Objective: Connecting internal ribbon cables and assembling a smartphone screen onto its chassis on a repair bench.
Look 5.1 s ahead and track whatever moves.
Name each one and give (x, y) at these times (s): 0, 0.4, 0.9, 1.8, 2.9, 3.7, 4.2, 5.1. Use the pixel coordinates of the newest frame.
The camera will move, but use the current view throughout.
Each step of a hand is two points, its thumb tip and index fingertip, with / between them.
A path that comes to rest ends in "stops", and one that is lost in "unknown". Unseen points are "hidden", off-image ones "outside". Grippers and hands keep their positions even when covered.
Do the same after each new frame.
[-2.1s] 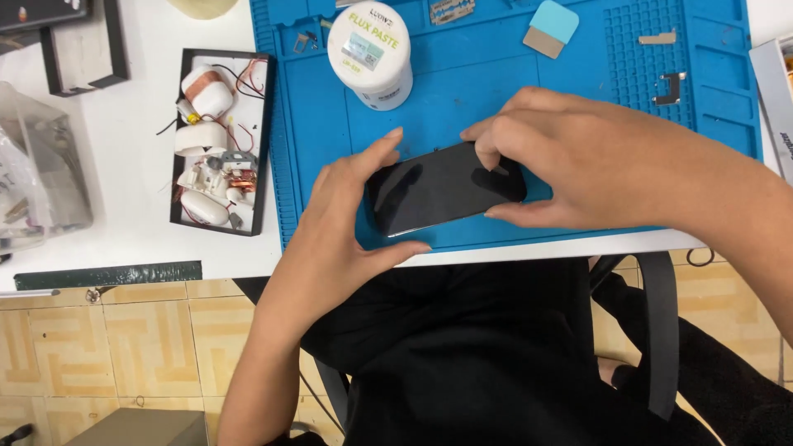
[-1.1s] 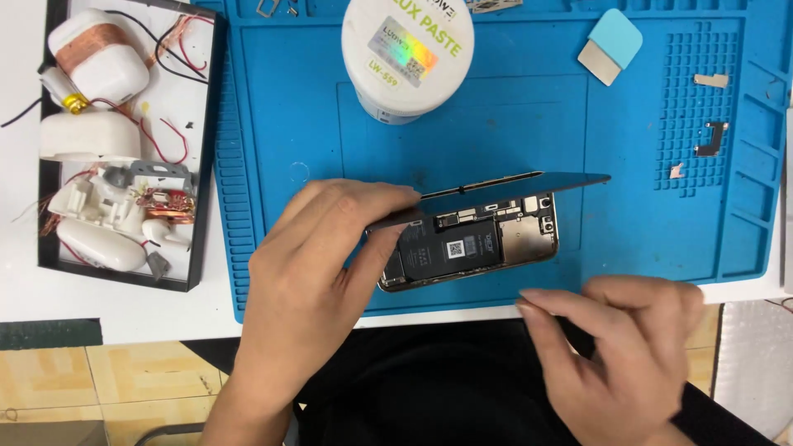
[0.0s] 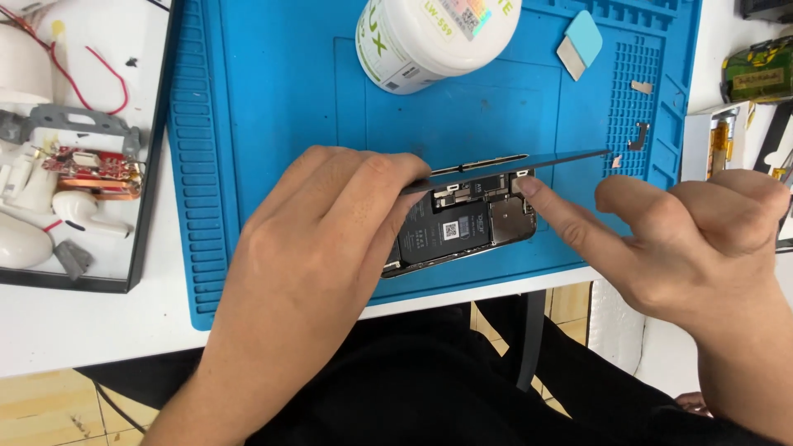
left hand: (416, 194)/(415, 181) (415, 198)/(413, 182) (411, 195)/(408, 183) (414, 203)/(410, 188) (418, 203)/(413, 190) (414, 199)/(420, 165) (409, 202)/(426, 154) (416, 192)/(434, 142)
right hand: (604, 217)/(530, 189) (583, 183)/(511, 182) (528, 225)/(527, 201) (565, 190)/(512, 183) (541, 208)/(540, 195) (567, 218)/(528, 201) (600, 214)/(524, 215) (496, 228)/(500, 220)

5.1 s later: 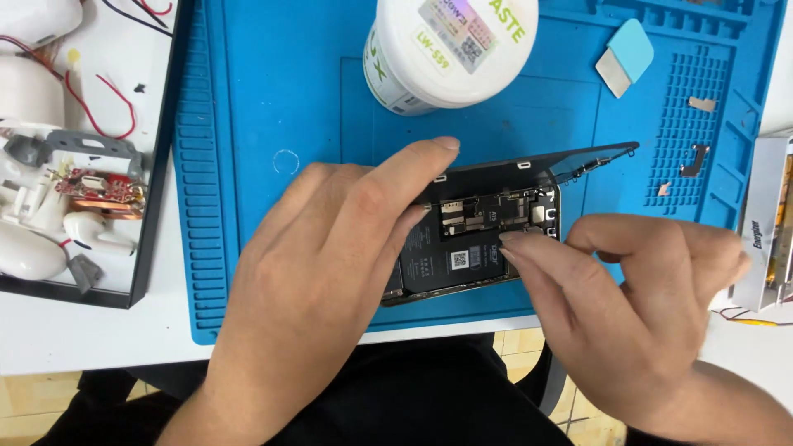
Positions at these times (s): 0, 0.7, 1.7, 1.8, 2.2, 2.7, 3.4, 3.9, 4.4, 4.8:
black smartphone screen panel: (502, 176) (492, 173) (494, 173) (495, 173) (506, 162) (274, 268) (320, 228) (356, 183) stops
open smartphone chassis with battery: (468, 248) (468, 248) (468, 248) (468, 248) (468, 248) (468, 248) (481, 246) (498, 243) stops
left hand: (423, 203)/(441, 151) (386, 194)/(441, 139) (386, 194)/(441, 147) (413, 199)/(441, 154) (419, 215)/(424, 147) (310, 378)/(165, 349) (342, 302)/(252, 255) (543, 310)/(534, 189) (525, 294)/(522, 208) (528, 297)/(517, 204)
right hand: (518, 244)/(522, 236) (530, 201)/(512, 217) (523, 216)/(518, 237) (545, 243)/(545, 240) (625, 305)/(634, 300) (547, 342)/(612, 278) (518, 307)/(552, 198) (525, 299)/(557, 189) (523, 293)/(547, 186) (556, 294)/(569, 209)

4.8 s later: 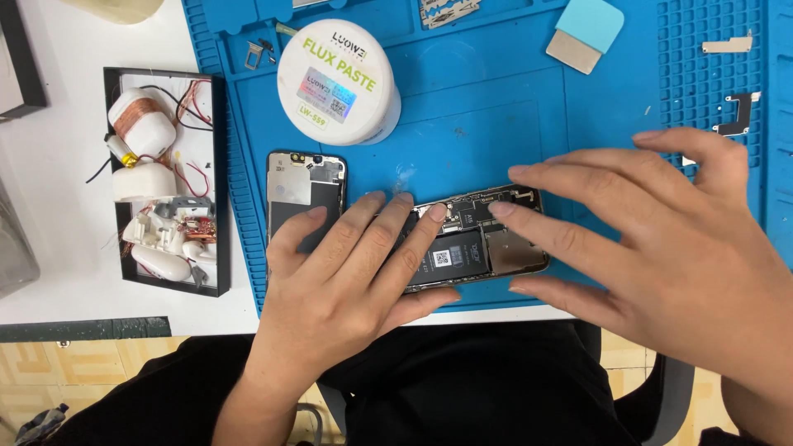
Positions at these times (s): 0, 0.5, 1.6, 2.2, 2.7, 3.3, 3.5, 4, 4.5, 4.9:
right hand: (518, 287)/(504, 206) (487, 273)/(469, 211) (498, 300)/(462, 216) (494, 307)/(466, 224) (496, 305)/(467, 226) (498, 311)/(468, 226) (498, 303)/(468, 223) (496, 299)/(464, 222) (503, 300)/(464, 221) (508, 301)/(467, 214)

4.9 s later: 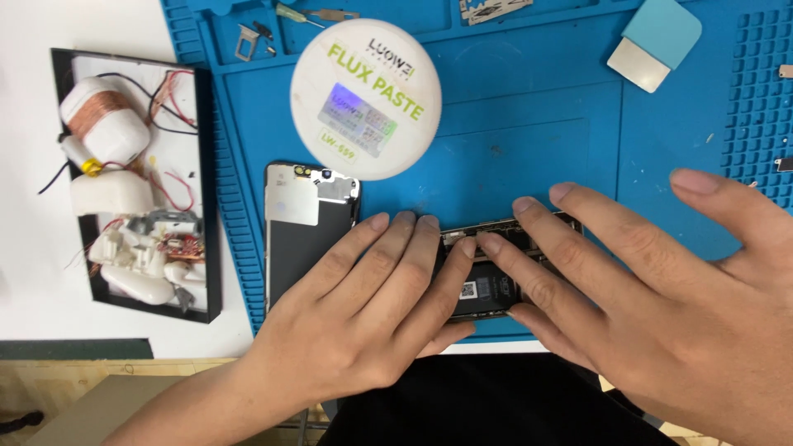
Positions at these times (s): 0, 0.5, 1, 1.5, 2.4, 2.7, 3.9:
black smartphone screen panel: (307, 238) (307, 238) (289, 255) (447, 291) (471, 157) (435, 160) (454, 219)
open smartphone chassis with battery: (487, 270) (461, 339) outside outside (453, 288) (419, 268) (419, 268)
left hand: (483, 335)/(463, 244) (343, 346)/(182, 318) (300, 377)/(167, 320) outside (414, 328)/(290, 269) (396, 330)/(223, 244) (343, 231)/(350, 225)
right hand: (530, 332)/(488, 233) (513, 330)/(493, 248) (409, 270)/(313, 18) (615, 435)/(543, 290) (561, 198)/(537, 169) (505, 195)/(471, 163) (558, 266)/(564, 226)

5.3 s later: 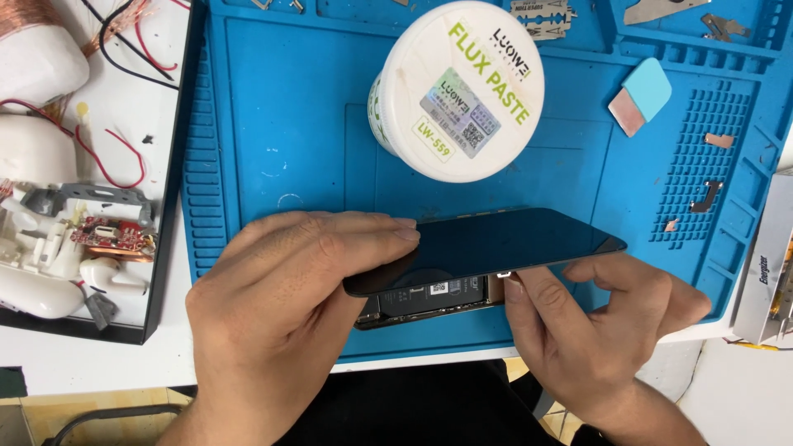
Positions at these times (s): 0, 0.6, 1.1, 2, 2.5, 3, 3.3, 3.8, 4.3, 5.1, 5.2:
left hand: (365, 246)/(410, 245) (367, 247)/(410, 243) (345, 262)/(415, 240) (371, 249)/(411, 243) (378, 250)/(407, 245) (382, 244)/(407, 245) (366, 243)/(405, 244) (341, 251)/(405, 243) stops
right hand: (519, 269)/(528, 264) (520, 270)/(530, 269) (523, 278)/(539, 280) (508, 283)/(521, 279) (530, 278)/(530, 277) (480, 329)/(513, 300) (482, 328)/(497, 271) (474, 320)/(498, 277) (503, 300)/(530, 272) (502, 302)/(535, 270) (513, 294)/(559, 269)

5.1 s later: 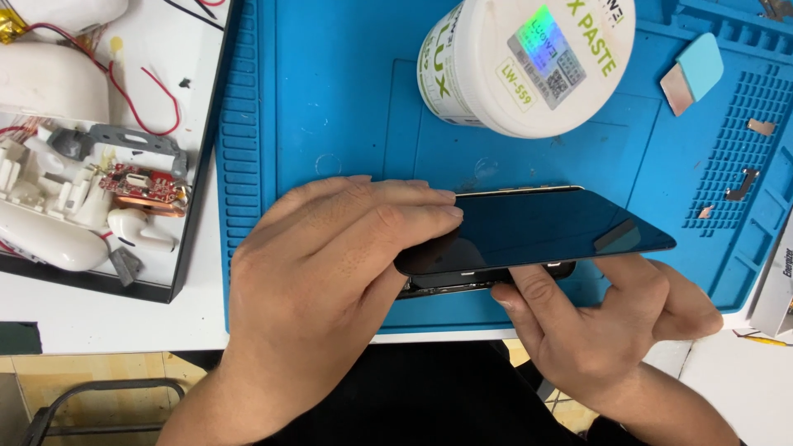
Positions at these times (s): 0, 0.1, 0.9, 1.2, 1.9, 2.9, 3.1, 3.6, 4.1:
black smartphone screen panel: (529, 230) (529, 230) (522, 226) (518, 226) (516, 226) (519, 230) (522, 228) (524, 229) (512, 235)
left hand: (382, 223)/(449, 213) (384, 219)/(450, 212) (400, 214)/(447, 213) (389, 214)/(444, 214) (389, 215)/(441, 220) (414, 224)/(439, 220) (416, 221)/(439, 218) (412, 222)/(438, 221) (410, 224)/(428, 229)
right hand: (519, 289)/(555, 258) (529, 282)/(578, 258) (515, 287)/(539, 252) (516, 294)/(541, 249) (477, 310)/(513, 261) (498, 284)/(503, 232) (496, 285)/(505, 233) (497, 288)/(508, 237) (493, 277)/(507, 240)

